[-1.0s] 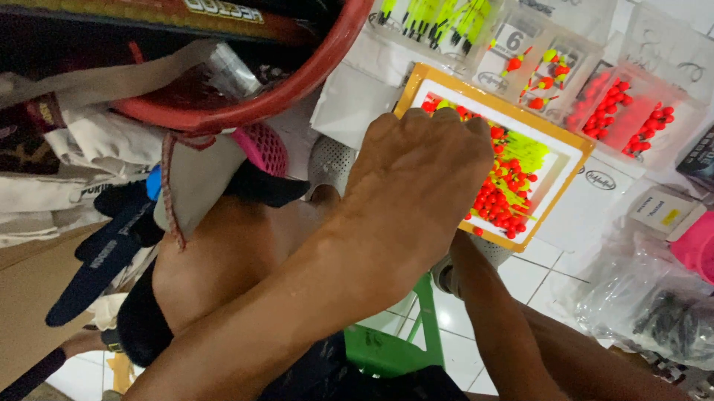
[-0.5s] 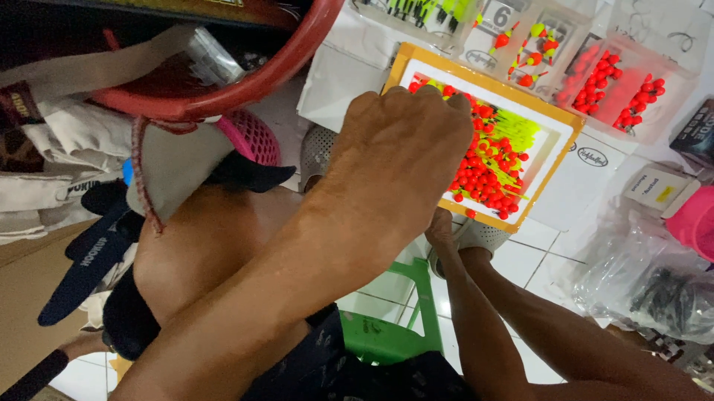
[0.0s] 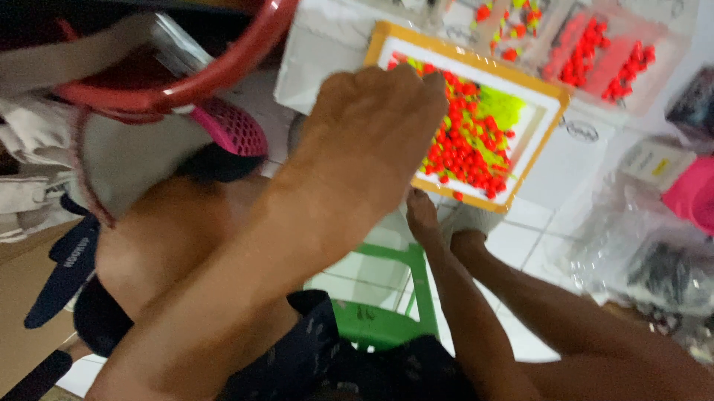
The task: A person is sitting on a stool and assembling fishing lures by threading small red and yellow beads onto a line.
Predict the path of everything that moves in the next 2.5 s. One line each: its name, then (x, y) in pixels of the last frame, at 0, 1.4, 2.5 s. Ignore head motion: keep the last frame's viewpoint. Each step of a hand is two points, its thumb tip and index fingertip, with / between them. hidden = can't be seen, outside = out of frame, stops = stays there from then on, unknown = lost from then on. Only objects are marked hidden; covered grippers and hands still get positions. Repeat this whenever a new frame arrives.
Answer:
right hand: (413, 204)/(408, 192) (641, 82)/(602, 80) (647, 72)/(637, 48)

